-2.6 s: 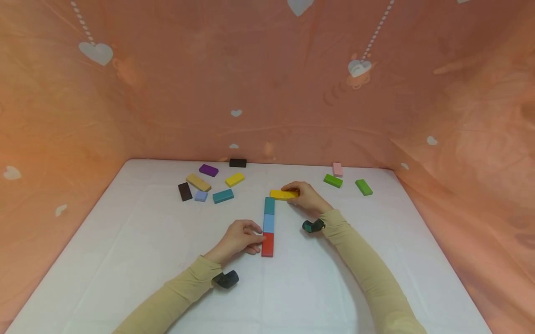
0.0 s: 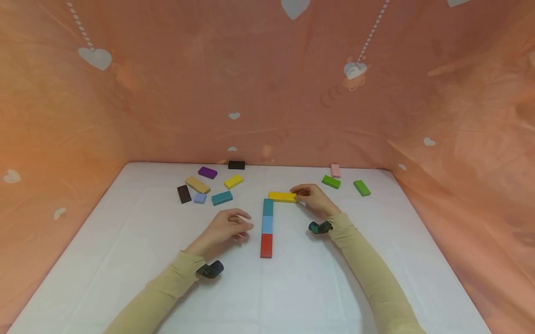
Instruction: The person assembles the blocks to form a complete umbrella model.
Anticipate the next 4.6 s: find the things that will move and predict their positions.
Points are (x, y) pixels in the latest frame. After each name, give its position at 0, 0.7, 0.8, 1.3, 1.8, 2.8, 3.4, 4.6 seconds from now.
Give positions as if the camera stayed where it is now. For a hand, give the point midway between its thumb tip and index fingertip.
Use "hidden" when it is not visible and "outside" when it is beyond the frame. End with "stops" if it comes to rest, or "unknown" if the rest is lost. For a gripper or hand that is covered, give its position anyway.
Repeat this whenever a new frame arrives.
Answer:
long natural wood block: (197, 185) (197, 185) (197, 185) (197, 185) (199, 187) (204, 188) (216, 185) (251, 194)
left hand: (248, 222) (203, 191) (201, 190) (196, 186) (195, 184) (197, 187) (212, 185) (245, 194)

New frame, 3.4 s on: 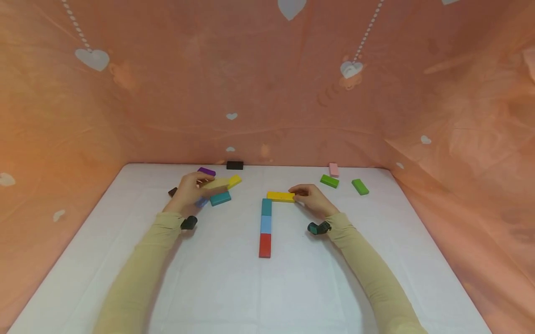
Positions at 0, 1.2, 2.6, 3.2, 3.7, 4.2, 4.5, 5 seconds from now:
long natural wood block: (214, 185) (249, 193) stops
left hand: (210, 185) (244, 194) (249, 195) (240, 193) stops

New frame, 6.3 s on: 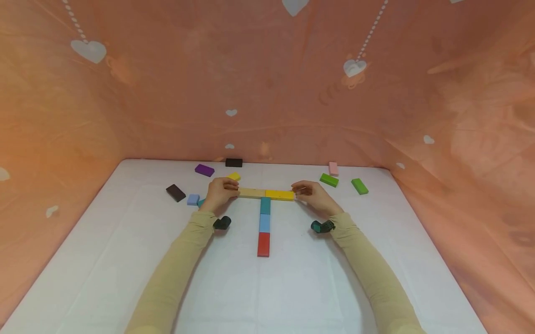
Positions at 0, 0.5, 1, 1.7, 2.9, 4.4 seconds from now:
green block: (360, 186) (360, 186) (360, 186) (358, 185) (356, 186) (349, 182)
right hand: (291, 192) (325, 177) (351, 176) (358, 184) (353, 184) (344, 177)

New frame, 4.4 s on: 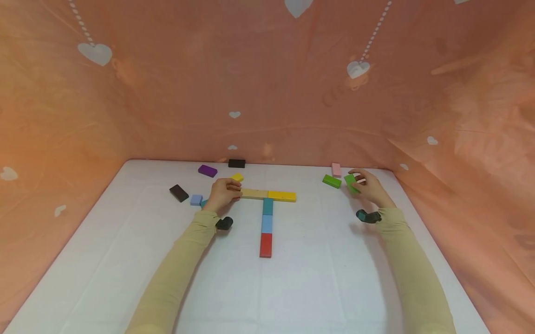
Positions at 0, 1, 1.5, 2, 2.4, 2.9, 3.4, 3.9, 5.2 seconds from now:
green block: (352, 184) (312, 185) (305, 189) (306, 190) (306, 191) (305, 192) (304, 191) stops
right hand: (346, 178) (308, 179) (304, 183) (304, 189) (305, 190) (305, 192) (303, 192) stops

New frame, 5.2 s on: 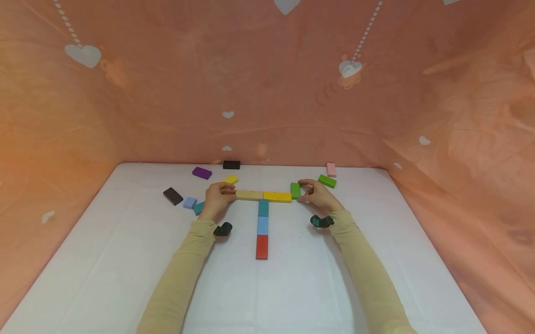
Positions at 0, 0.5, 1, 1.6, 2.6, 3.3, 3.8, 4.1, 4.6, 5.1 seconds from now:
pink block: (331, 170) (331, 170) (331, 170) (331, 170) (331, 169) (329, 169) (327, 173) (327, 174) (329, 173) (317, 164)
right hand: (294, 191) (295, 192) (294, 192) (303, 181) (327, 169) (329, 171) (326, 175) (325, 175) (325, 173) (313, 165)

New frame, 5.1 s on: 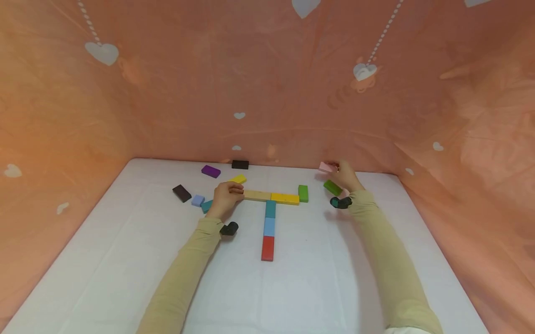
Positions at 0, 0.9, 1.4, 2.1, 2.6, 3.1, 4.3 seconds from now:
pink block: (327, 167) (302, 170) (297, 174) (295, 176) stops
right hand: (322, 168) (296, 171) (292, 176) (292, 176) (296, 178) (297, 179) (308, 169)

